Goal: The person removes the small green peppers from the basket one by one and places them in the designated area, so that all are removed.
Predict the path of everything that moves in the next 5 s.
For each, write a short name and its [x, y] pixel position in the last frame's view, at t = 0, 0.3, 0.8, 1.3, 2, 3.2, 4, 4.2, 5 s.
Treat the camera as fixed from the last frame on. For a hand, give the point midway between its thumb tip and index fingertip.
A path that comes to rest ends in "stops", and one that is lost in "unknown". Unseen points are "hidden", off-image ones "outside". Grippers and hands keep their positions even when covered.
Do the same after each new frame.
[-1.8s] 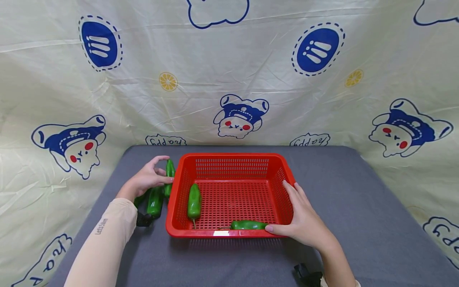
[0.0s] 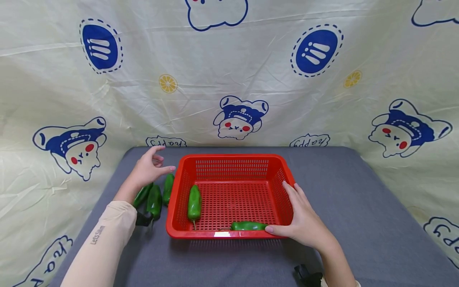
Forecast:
small green pepper: [249, 226] [249, 226] [249, 226] [249, 226] [249, 226] [249, 226] [253, 225] [256, 225] [259, 225]
left hand: [179, 157] [193, 153] [213, 170] [215, 181] [241, 195] [262, 227] [261, 229] [262, 228] [267, 225]

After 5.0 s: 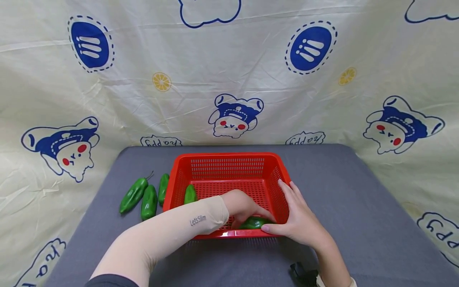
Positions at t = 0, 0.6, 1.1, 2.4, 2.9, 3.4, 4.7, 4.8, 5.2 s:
small green pepper: [255, 223] [254, 220] [251, 218] [247, 212] [246, 209] [241, 197] [205, 166] [200, 164] [174, 158]
left hand: [263, 223] [259, 222] [260, 221] [257, 213] [257, 212] [256, 199] [220, 166] [215, 163] [189, 157]

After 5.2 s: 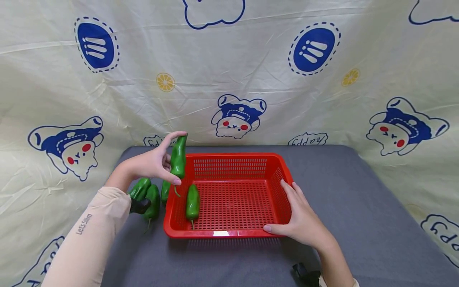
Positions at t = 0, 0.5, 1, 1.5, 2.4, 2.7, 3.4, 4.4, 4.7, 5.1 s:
small green pepper: [178, 158] [158, 165] [144, 179] [139, 198] [146, 209] [146, 209] [147, 198] stops
left hand: [192, 156] [171, 163] [157, 175] [154, 193] [161, 205] [161, 205] [169, 178] [209, 182] [211, 185] [211, 189]

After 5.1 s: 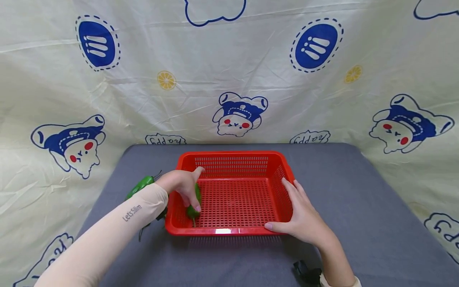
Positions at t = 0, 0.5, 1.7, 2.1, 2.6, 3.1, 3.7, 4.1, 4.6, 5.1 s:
small green pepper: [194, 202] [196, 201] [206, 198] [208, 198] [209, 199] [210, 200] [212, 200] [212, 203] [212, 203] [214, 199]
left hand: [212, 187] [211, 187] [216, 201] [220, 197] [222, 197] [223, 200] [224, 201] [224, 204] [224, 203] [226, 200]

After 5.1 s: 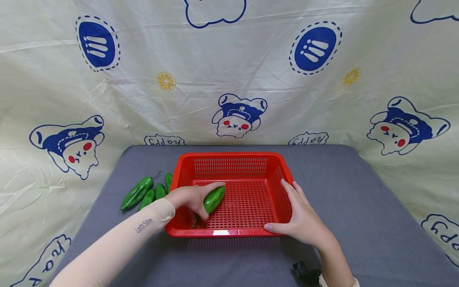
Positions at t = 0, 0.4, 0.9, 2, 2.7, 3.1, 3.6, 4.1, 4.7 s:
small green pepper: [213, 200] [215, 192] [214, 181] [187, 166] [153, 163] [147, 178] [153, 192] [156, 196] [154, 200]
left hand: [225, 201] [229, 191] [228, 180] [201, 163] [168, 162] [161, 174] [167, 187] [171, 192] [170, 194]

